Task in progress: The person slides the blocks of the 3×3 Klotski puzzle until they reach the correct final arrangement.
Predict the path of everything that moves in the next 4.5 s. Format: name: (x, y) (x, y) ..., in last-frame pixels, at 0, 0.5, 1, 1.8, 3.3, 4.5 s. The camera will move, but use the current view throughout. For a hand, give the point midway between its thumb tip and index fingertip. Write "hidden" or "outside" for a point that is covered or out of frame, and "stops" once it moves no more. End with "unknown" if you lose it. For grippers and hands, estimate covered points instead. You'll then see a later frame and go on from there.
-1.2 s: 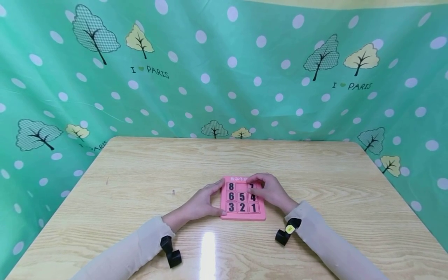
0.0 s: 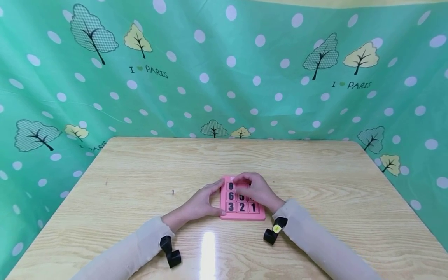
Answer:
pink number 8 tile: (231, 186) (231, 186) (231, 185) (232, 186) (241, 186) hidden

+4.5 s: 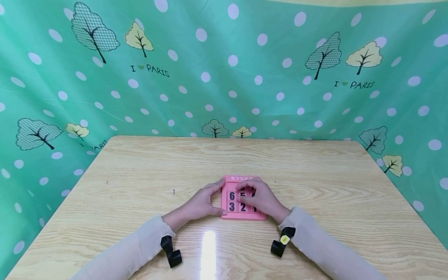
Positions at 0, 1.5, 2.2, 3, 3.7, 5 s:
pink number 6 tile: (232, 196) (232, 193) (232, 189) stops
right hand: (234, 195) (233, 194) (233, 189) (233, 186) (234, 195) (235, 209)

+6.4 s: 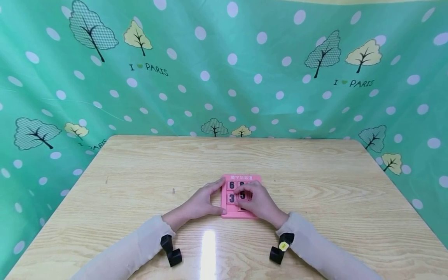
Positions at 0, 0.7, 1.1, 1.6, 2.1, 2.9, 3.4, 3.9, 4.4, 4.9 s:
right hand: (232, 200) (231, 198) (231, 197) (232, 196) (239, 201) (250, 210) (247, 209) (246, 209) stops

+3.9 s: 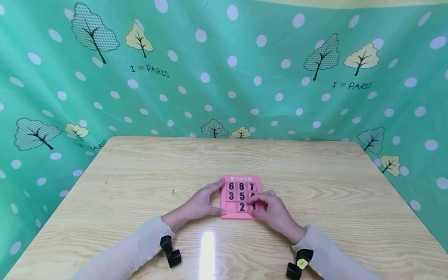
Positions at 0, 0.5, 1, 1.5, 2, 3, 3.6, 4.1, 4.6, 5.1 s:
pink number 2 tile: (242, 207) (242, 207) (240, 207) (236, 206) (233, 206) stops
right hand: (246, 210) (245, 210) (243, 210) (240, 210) (236, 209) (234, 209) (245, 207) (257, 207) stops

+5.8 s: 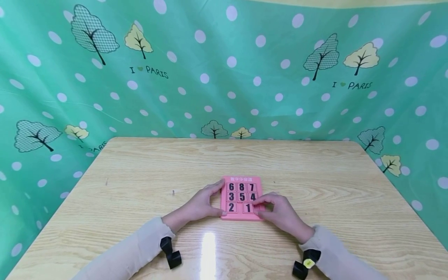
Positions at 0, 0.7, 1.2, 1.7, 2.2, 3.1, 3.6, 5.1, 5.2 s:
pink number 4 tile: (253, 197) (253, 197) (253, 197) (253, 197) (253, 197) (254, 198) (253, 201) (254, 208) (254, 208)
right hand: (251, 210) (246, 210) (247, 208) (254, 199) (255, 199) (255, 199) (256, 202) (256, 208) (256, 208)

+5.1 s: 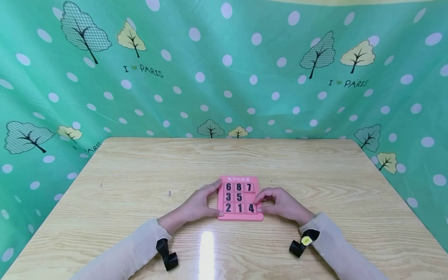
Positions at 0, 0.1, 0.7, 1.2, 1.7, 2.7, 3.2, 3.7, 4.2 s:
pink number 7 tile: (249, 187) (249, 187) (249, 187) (249, 187) (249, 187) (249, 188) (249, 193) (249, 196) (250, 198)
right hand: (253, 208) (253, 208) (254, 202) (255, 189) (253, 188) (251, 190) (252, 193) (253, 197) (252, 198)

